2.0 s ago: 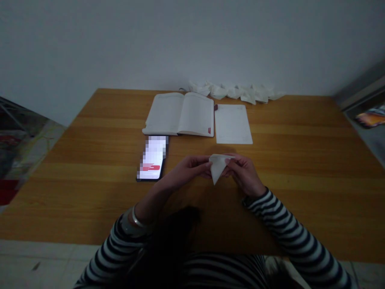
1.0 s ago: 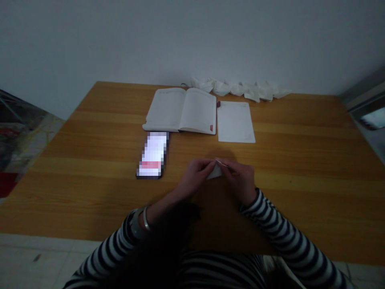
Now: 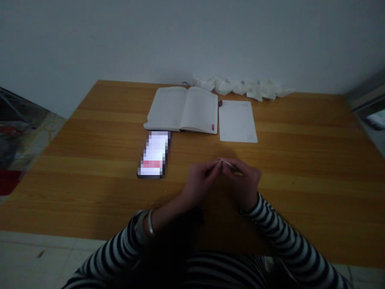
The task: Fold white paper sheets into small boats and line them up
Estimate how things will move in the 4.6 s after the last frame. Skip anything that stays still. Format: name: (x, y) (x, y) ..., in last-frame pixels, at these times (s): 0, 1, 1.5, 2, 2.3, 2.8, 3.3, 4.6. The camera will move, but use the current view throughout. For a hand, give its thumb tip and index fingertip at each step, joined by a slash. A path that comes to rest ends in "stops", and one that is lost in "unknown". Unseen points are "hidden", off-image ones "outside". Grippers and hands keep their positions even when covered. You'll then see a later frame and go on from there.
folded white paper: (224, 163) (225, 166) (214, 169) (220, 162) (223, 168) (219, 173) (216, 180) (224, 165)
left hand: (224, 167)/(230, 169) (225, 165)/(229, 170) (216, 156)/(221, 161) (210, 152)/(219, 161) (217, 158)/(217, 173) (218, 158)/(212, 174) (221, 170)/(210, 177) (224, 165)/(224, 165)
right hand: (224, 166)/(220, 162) (225, 166)/(223, 165) (215, 171)/(211, 151) (230, 159)/(221, 164) (226, 162)/(220, 176) (219, 168)/(220, 181) (217, 173)/(226, 185) (232, 154)/(227, 160)

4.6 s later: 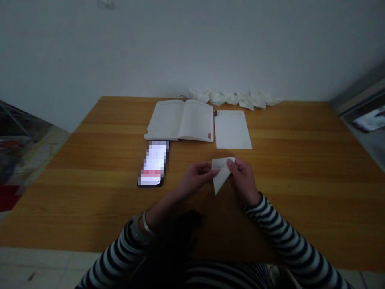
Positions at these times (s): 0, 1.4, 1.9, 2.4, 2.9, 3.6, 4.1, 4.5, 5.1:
folded white paper: (221, 172) (224, 167) (222, 159) (222, 159) (216, 162) (215, 174) stops
left hand: (220, 172)/(220, 171) (222, 180)/(223, 159) (220, 173)/(226, 164) (220, 172)/(222, 159) (213, 163)/(212, 168) (206, 174)/(205, 166) (203, 175)/(209, 167) (204, 175)/(211, 166) (214, 188)/(218, 172)
right hand: (228, 161)/(224, 167) (229, 161)/(226, 169) (220, 165)/(221, 155) (222, 164)/(222, 150) (228, 163)/(229, 171) (227, 173)/(220, 166) (224, 172)/(219, 162) (224, 172)/(219, 163) (224, 183)/(212, 173)

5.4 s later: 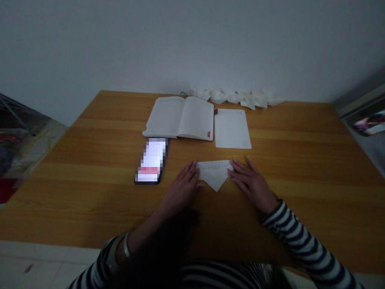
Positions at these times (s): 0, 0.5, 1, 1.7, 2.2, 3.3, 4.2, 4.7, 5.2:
folded white paper: (215, 173) (216, 177) (216, 179) (216, 177) (218, 172) (221, 155) (212, 171) (211, 174) (214, 169)
left hand: (202, 184)/(201, 171) (208, 178)/(206, 171) (205, 188)/(215, 180) (205, 180)/(203, 182) (204, 177)/(212, 165) (212, 167)/(219, 159) (202, 166)/(206, 157) (203, 163)/(200, 153) (204, 169)/(212, 166)
right hand: (234, 179)/(225, 172) (220, 176)/(219, 170) (228, 190)/(220, 187) (224, 180)/(225, 182) (214, 199)/(206, 184) (228, 160)/(229, 147) (215, 166)/(210, 161) (209, 168)/(208, 169) (217, 169)/(212, 169)

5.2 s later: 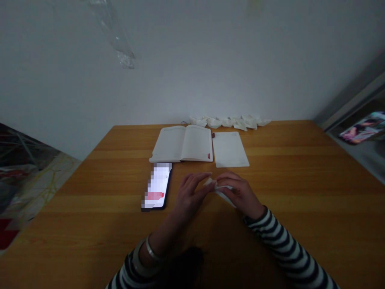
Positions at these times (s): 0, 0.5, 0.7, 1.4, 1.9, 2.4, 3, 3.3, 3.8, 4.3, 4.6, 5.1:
folded white paper: (217, 189) (213, 185) (212, 183) (213, 176) (214, 173) (211, 176) (212, 183) (214, 191) (214, 178) (210, 187) (212, 177) (212, 172)
left hand: (207, 189)/(215, 186) (209, 188)/(210, 187) (208, 187)/(204, 188) (198, 177)/(198, 179) (199, 176)/(197, 178) (196, 175)/(193, 176) (201, 177)/(196, 167) (204, 190)/(204, 196) (200, 180)/(201, 182) (202, 185)/(209, 186) (205, 181)/(207, 183) (202, 176)/(203, 169)
right hand: (220, 188)/(216, 189) (220, 189)/(215, 190) (221, 189)/(216, 190) (224, 180)/(226, 172) (228, 175)/(223, 175) (225, 178)/(220, 180) (224, 180)/(229, 164) (226, 188)/(222, 182) (230, 177)/(229, 175) (225, 185)/(221, 181) (223, 181)/(222, 180) (226, 177)/(223, 168)

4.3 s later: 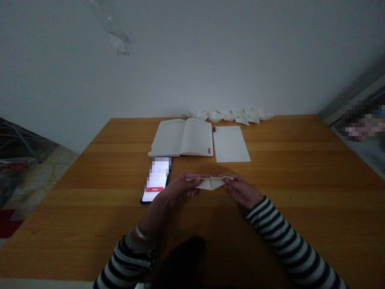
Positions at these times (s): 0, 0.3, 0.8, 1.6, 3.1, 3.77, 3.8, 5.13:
folded white paper: (210, 182) (212, 172) (212, 167) (213, 175) (225, 175) (223, 170) (222, 169) (211, 176)
left hand: (201, 180)/(209, 181) (204, 176)/(207, 178) (202, 171)/(203, 163) (198, 178)/(204, 179) (214, 194)/(218, 171) (206, 190)/(213, 166) (206, 189)/(212, 165) unknown
right hand: (225, 180)/(221, 176) (223, 176)/(222, 175) (226, 172)/(223, 163) (228, 172)/(225, 175) (223, 178)/(237, 158) (222, 178)/(241, 154) (223, 177)/(242, 153) (217, 176)/(218, 188)

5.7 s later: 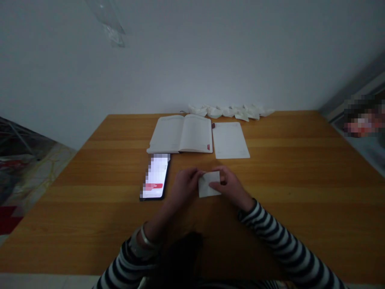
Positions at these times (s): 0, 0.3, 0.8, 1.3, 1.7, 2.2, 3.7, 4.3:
folded white paper: (209, 184) (213, 185) (213, 189) (212, 176) (207, 181) (214, 175) (212, 175) (216, 173)
left hand: (204, 173)/(200, 182) (208, 174)/(204, 188) (212, 176)/(210, 189) (208, 171)/(207, 191) (204, 168)/(202, 186) (213, 174)/(210, 190) (205, 170)/(210, 165) (208, 176)/(212, 177)
right hand: (211, 184)/(213, 174) (217, 175)/(213, 166) (215, 176)/(212, 170) (221, 170)/(224, 157) (209, 179)/(212, 191) (214, 173)/(217, 189) (219, 173)/(221, 179) (225, 170)/(228, 176)

